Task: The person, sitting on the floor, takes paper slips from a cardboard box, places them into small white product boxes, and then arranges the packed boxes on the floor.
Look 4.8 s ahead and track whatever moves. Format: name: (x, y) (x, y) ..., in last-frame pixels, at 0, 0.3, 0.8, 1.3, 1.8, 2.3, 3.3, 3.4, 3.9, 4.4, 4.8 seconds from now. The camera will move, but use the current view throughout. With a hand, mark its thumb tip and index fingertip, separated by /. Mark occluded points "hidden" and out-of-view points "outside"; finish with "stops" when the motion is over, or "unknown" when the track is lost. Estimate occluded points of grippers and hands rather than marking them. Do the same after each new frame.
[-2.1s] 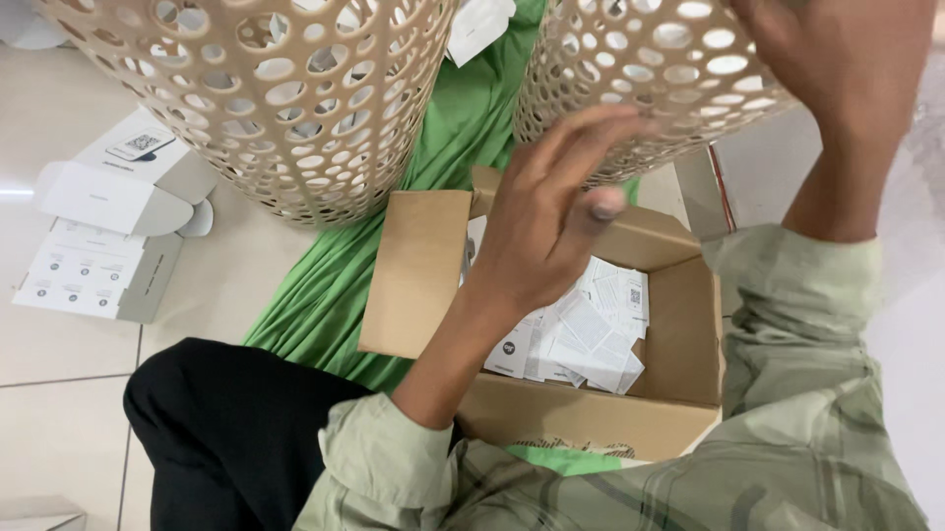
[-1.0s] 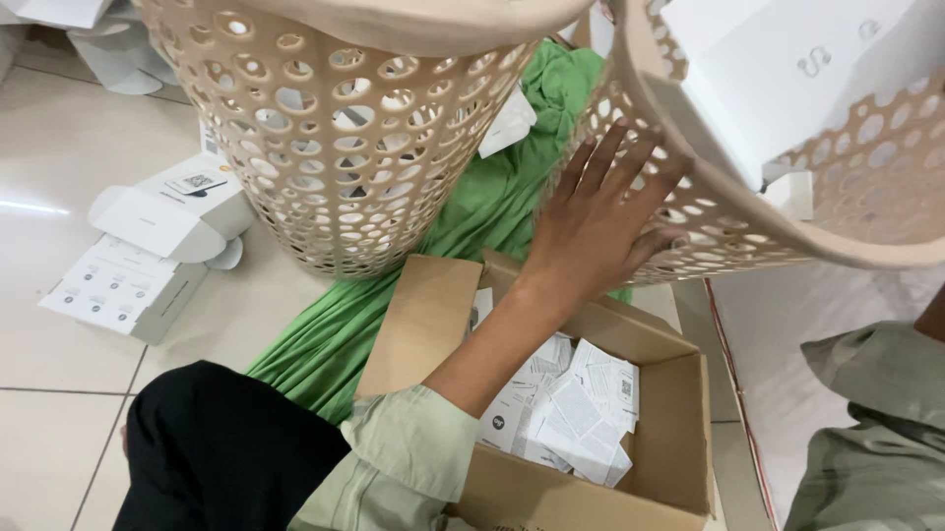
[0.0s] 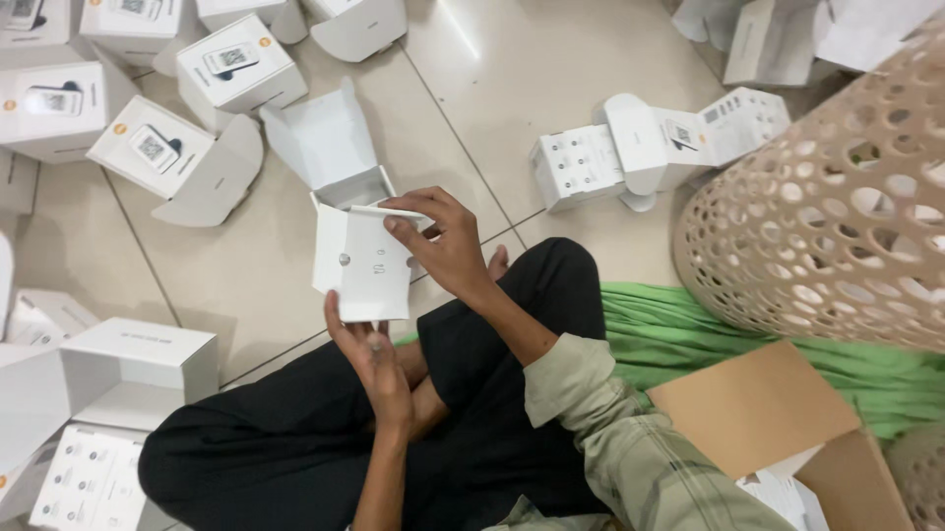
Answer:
white folded cardboard insert: (365, 263) (350, 219) (361, 213) (377, 208) (365, 218) (372, 222) (362, 201) (364, 202) (371, 210) (366, 233) (355, 242)
white product box with QR picture: (351, 189) (351, 189) (358, 200) (370, 206) (362, 208) (356, 207) (340, 190) (341, 191) (338, 194) (329, 211) (319, 230)
left hand: (381, 329)/(341, 286) (318, 244)/(296, 224) (311, 239)/(312, 204) (329, 228)/(334, 197) (338, 234)/(326, 214) (364, 241)/(339, 221) (313, 240)/(335, 226) (315, 239)/(338, 227) (319, 179)/(286, 173) (343, 185)/(296, 178) (323, 197)/(320, 192)
right hand: (396, 220)/(393, 204) (389, 221)/(389, 205) (397, 209)/(417, 225) (402, 184)/(422, 196) (391, 196)/(405, 203) (390, 201)/(394, 188) (355, 232)/(351, 219) (353, 236)/(355, 230) (385, 246)/(391, 251) (390, 270)/(349, 225) (373, 259)/(348, 220)

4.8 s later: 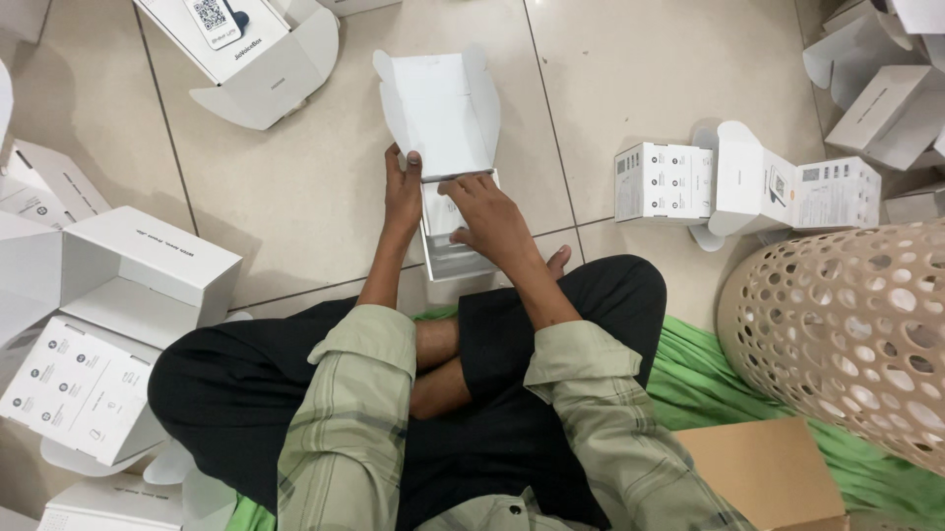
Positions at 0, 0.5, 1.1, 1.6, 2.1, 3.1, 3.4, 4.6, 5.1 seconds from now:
white folded cardboard insert: (444, 212) (447, 206) (443, 196) (484, 174) (433, 223) (455, 199) (451, 208) (450, 216) (432, 220)
white product box with QR picture: (458, 218) (452, 212) (444, 209) stops
left hand: (417, 147)/(407, 136) (420, 144)/(402, 132) (394, 142)/(379, 143) (361, 151)/(326, 149) (307, 177)/(406, 164) (382, 203)/(423, 227) (390, 206)/(415, 218) (388, 195)/(392, 189) (377, 201)/(393, 206)
right hand: (456, 236)/(446, 187) (462, 232)/(455, 183) (462, 210)/(452, 202) (502, 194)/(510, 194) (464, 208)/(471, 208) (455, 255)/(457, 165) (487, 244)/(457, 173) (475, 236)/(439, 189) (474, 242)/(435, 188)

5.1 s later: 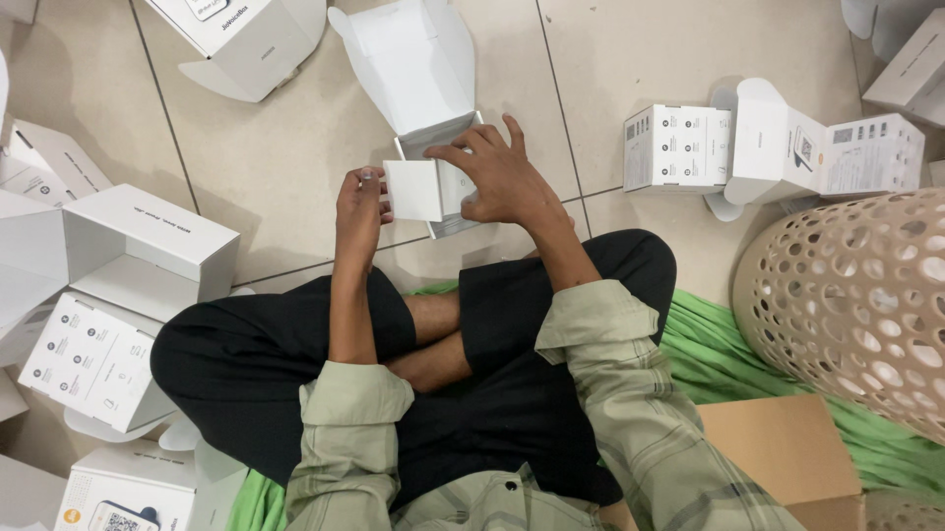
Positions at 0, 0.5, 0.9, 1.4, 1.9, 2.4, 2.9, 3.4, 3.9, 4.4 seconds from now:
white folded cardboard insert: (427, 190) (450, 181) (439, 190) (449, 181) (476, 179) (460, 183) (447, 189) (449, 188) (448, 190) (458, 187)
white product box with QR picture: (447, 174) (446, 176) (449, 173) (456, 169) (467, 169) (466, 176) (457, 191) (453, 198) stops
left hand: (369, 168)/(388, 175) (401, 170)/(423, 174) (399, 173)/(405, 173) (412, 183)/(401, 145) (409, 194)/(419, 155) (411, 190)/(421, 155) (412, 168)/(412, 160) (424, 170)/(416, 159) stops
right hand: (470, 215)/(430, 156) (435, 203)/(426, 163) (442, 204)/(447, 179) (449, 176)/(457, 174) (425, 180)/(439, 186) (464, 211)/(448, 160) (466, 212)/(450, 157) (501, 181)/(505, 167) (478, 212)/(489, 199) (488, 196)/(490, 182)

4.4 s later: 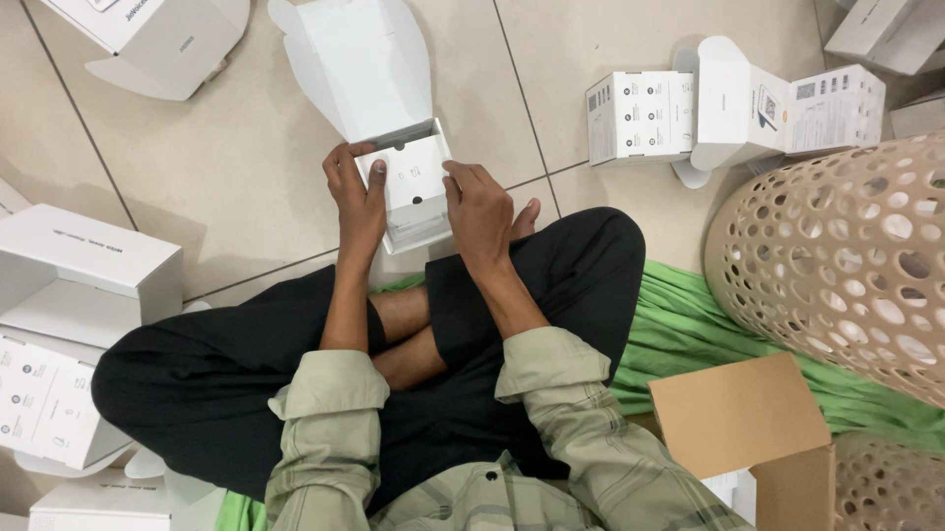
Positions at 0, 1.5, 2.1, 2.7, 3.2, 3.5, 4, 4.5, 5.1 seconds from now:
white folded cardboard insert: (409, 173) (387, 185) (387, 185) (387, 185) hidden hidden hidden hidden hidden
white product box with QR picture: (409, 186) (382, 202) (370, 197) (397, 195) (401, 197) (409, 192) (411, 180) (415, 195) (337, 185)
left hand: (378, 160)/(371, 147) (328, 150)/(307, 121) (290, 141)/(326, 136) (408, 182)/(330, 125) (423, 200)/(357, 135) (423, 208)/(352, 144) (416, 207)/(351, 152) (398, 219)/(351, 170) (325, 186)/(329, 183)
right hand: (447, 178)/(447, 163) (422, 122)/(460, 73) (474, 103)/(445, 93) (450, 166)/(459, 164) (449, 155)/(465, 154) (454, 153)/(466, 151) (473, 157)/(480, 155) (570, 133)/(570, 111) (390, 193)/(394, 135)

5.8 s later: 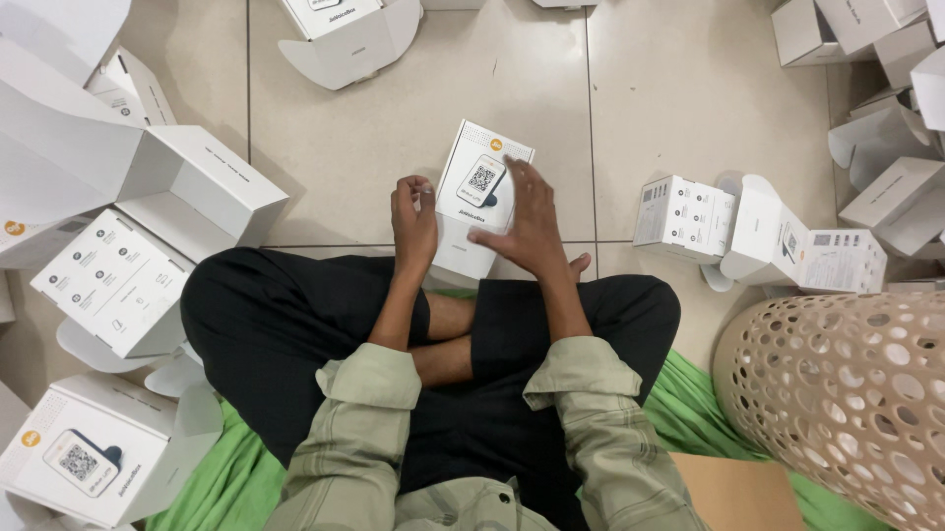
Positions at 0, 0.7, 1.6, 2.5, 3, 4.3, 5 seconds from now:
white product box with QR picture: (483, 186) outside outside stops
white product box with QR picture: (685, 215) (685, 215) (685, 215) (685, 215) (685, 215) (683, 248) (463, 194)
left hand: (428, 188)/(427, 187) (426, 173)/(410, 156) (426, 190)/(433, 189) (514, 243)/(519, 261) outside (720, 234)/(693, 211) (342, 194)/(392, 200)
right hand: (474, 234)/(505, 165) (443, 94)/(443, 45) (436, 194)/(443, 190) (512, 291)/(521, 260) outside/(862, 522) (710, 280)/(706, 280) (506, 253)/(515, 237)

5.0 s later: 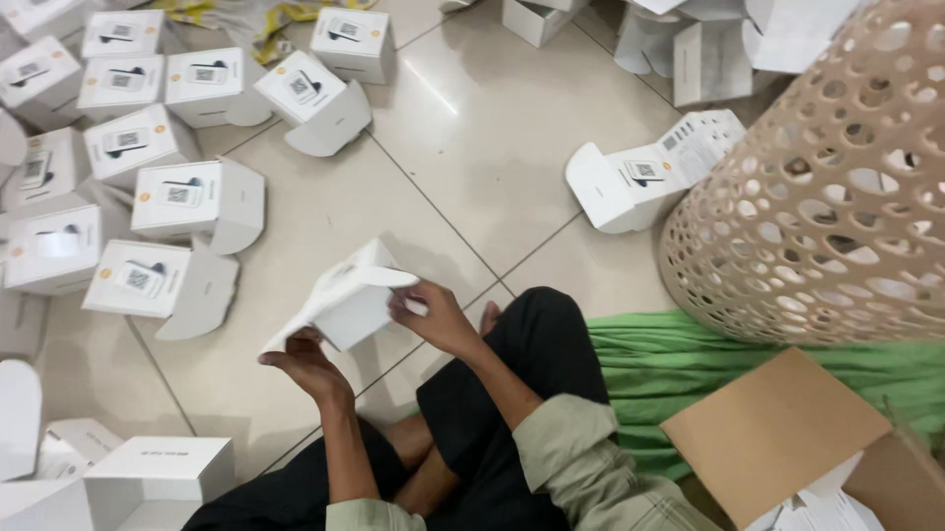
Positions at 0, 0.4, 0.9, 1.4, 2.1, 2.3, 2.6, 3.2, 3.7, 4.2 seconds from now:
white product box with QR picture: (354, 295) (355, 273) (339, 262) (349, 270) (345, 324) stops
white paper slip with round logo: hidden hidden hidden hidden hidden hidden hidden (777, 522) (854, 495) (819, 467)
left hand: (255, 365)/(304, 339) (306, 331)/(339, 330) (254, 260)/(296, 228) (372, 259)/(376, 274) (451, 304)/(449, 283) (605, 330)/(590, 286) (868, 517)/(856, 453) (785, 530)/(739, 516) (803, 525)/(793, 515) (794, 490)/(788, 476)
right hand: (393, 316)/(394, 300) (424, 355)/(422, 329) (395, 335)/(371, 286) (405, 341)/(383, 294) (439, 312)/(424, 276) (574, 330)/(569, 286) (850, 477)/(871, 434) outside/(764, 485) (852, 509)/(836, 503) (765, 506)/(780, 507)

